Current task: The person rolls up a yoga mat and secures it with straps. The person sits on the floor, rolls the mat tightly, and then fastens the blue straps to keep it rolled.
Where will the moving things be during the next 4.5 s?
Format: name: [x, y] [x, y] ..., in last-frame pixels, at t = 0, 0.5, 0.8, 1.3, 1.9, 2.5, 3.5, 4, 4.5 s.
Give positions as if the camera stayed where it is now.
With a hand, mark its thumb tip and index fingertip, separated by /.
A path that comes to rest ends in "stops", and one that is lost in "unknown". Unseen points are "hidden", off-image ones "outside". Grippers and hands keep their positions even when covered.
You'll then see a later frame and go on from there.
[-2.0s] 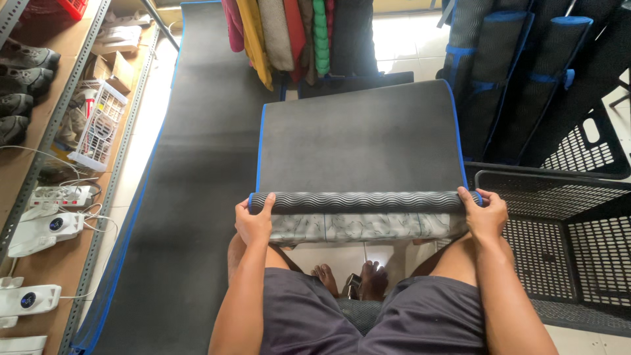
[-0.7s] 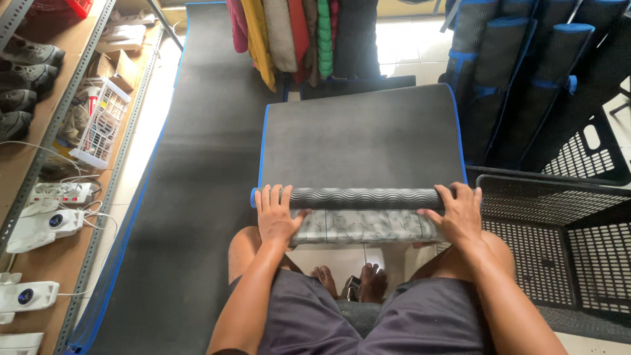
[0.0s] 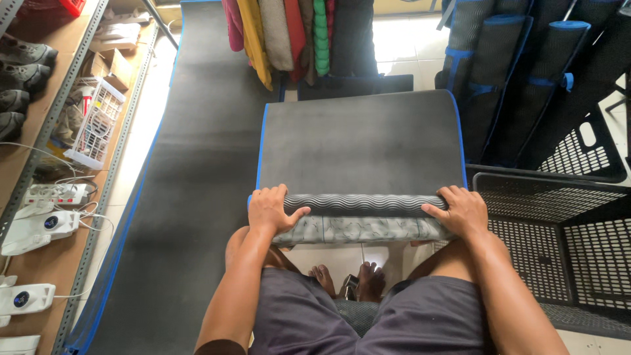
left hand: [308, 213]/[283, 198] [309, 214]/[286, 203] [311, 212]/[282, 199] [279, 208]/[277, 199] [276, 200]/[245, 193] [277, 195]/[252, 195] [308, 212]/[286, 194] [309, 210]/[291, 190] [310, 212]/[304, 189]
right hand: [424, 209]/[440, 195] [424, 207]/[443, 197] [425, 203]/[444, 198] [445, 209]/[449, 195] [452, 195]/[474, 191] [456, 190]/[473, 189] [431, 201]/[451, 186] [413, 215]/[431, 189] [411, 219]/[422, 188]

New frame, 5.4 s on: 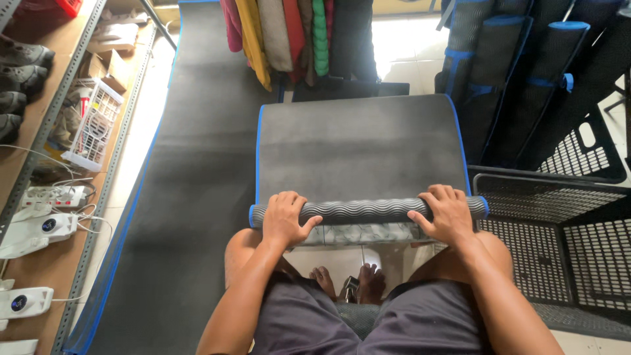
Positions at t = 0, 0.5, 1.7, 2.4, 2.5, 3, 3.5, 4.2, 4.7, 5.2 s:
left hand: [321, 219]/[304, 204] [329, 230]/[310, 203] [347, 233]/[337, 198] [351, 218]/[347, 191] [353, 218]/[346, 193] [361, 223]/[344, 206] [319, 227]/[296, 206] [313, 227]/[286, 207] [313, 224]/[288, 206] [308, 226]/[289, 201]
right hand: [410, 214]/[421, 197] [409, 210]/[416, 196] [382, 228]/[387, 194] [375, 222]/[381, 194] [374, 220]/[381, 194] [372, 222]/[379, 202] [373, 221]/[381, 202] [421, 226]/[433, 192] stops

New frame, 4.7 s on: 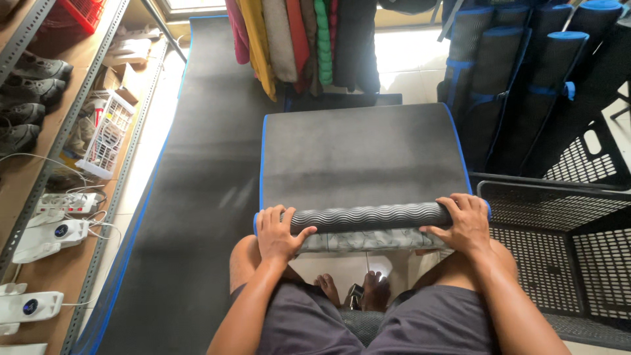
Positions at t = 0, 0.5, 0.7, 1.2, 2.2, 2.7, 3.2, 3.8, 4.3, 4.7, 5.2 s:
left hand: [316, 230]/[292, 212] [312, 233]/[294, 208] [311, 233]/[294, 209] [313, 223]/[293, 210] [313, 234]/[294, 213] [313, 232]/[295, 212] [355, 242]/[347, 205] [361, 234]/[357, 207] [363, 223]/[350, 207] stops
right hand: [425, 231]/[439, 201] [426, 230]/[439, 198] [426, 229]/[438, 199] [427, 222]/[436, 199] [378, 237]/[389, 202] [368, 235]/[374, 206] [370, 237]/[375, 207] [377, 236]/[379, 205] [373, 225]/[377, 204] [372, 227]/[376, 205] [418, 238]/[421, 204]

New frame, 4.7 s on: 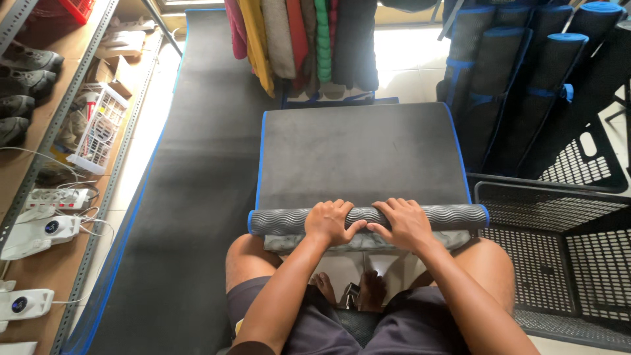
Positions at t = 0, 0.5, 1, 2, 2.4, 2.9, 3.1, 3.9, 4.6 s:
left hand: [363, 222]/[348, 210] [364, 226]/[349, 212] [312, 232]/[284, 214] [305, 234]/[295, 209] [309, 233]/[294, 213] [308, 234]/[294, 212] [315, 235]/[299, 212] [355, 233]/[351, 210] [357, 228]/[347, 209]
right hand: [371, 228]/[375, 206] [416, 239]/[420, 205] [420, 239]/[418, 207] [416, 233]/[417, 204] [413, 231]/[418, 207] [368, 237]/[362, 212] [369, 236]/[363, 213] [369, 236]/[367, 209] [386, 235]/[385, 203]

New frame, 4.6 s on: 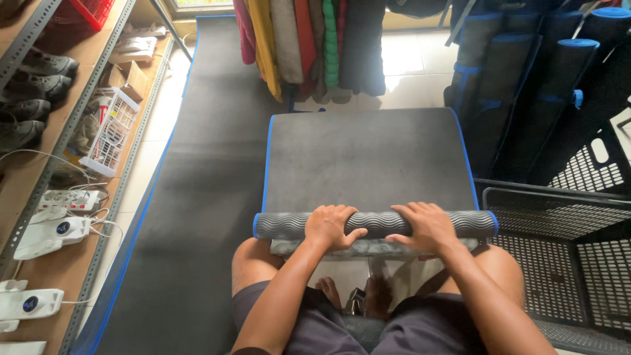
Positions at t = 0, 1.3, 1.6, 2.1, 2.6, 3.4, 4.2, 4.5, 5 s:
left hand: [364, 232]/[354, 213] [315, 244]/[292, 217] [315, 241]/[292, 217] [320, 239]/[290, 222] [320, 235]/[298, 211] [336, 230]/[314, 209] [362, 239]/[354, 206] [365, 236]/[350, 212] [365, 237]/[349, 214]
right hand: [392, 240]/[392, 208] [419, 238]/[430, 211] [418, 240]/[433, 209] [418, 235]/[432, 213] [420, 234]/[433, 211] [402, 237]/[412, 201] [376, 239]/[383, 207] [372, 237]/[381, 212] [381, 239]/[383, 211]

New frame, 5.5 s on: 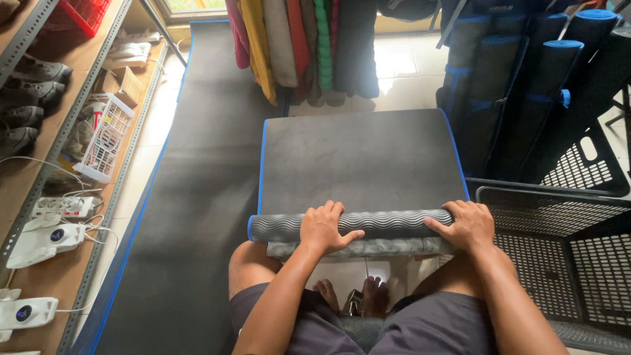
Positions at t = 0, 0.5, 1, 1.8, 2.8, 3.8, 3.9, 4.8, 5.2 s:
left hand: [362, 236]/[340, 215] [285, 216]/[277, 216] [272, 219]/[252, 212] [276, 217]/[252, 216] [274, 217]/[250, 213] [276, 215]/[251, 214] [275, 215]/[252, 214] [276, 215]/[251, 216] [278, 215]/[250, 220]
right hand: [426, 223]/[444, 210] [428, 214]/[447, 210] [463, 206]/[477, 206] [470, 202]/[484, 215] [470, 200]/[476, 199] [470, 200]/[479, 200] [469, 200]/[478, 201] [467, 204]/[483, 207] [465, 204]/[487, 213]

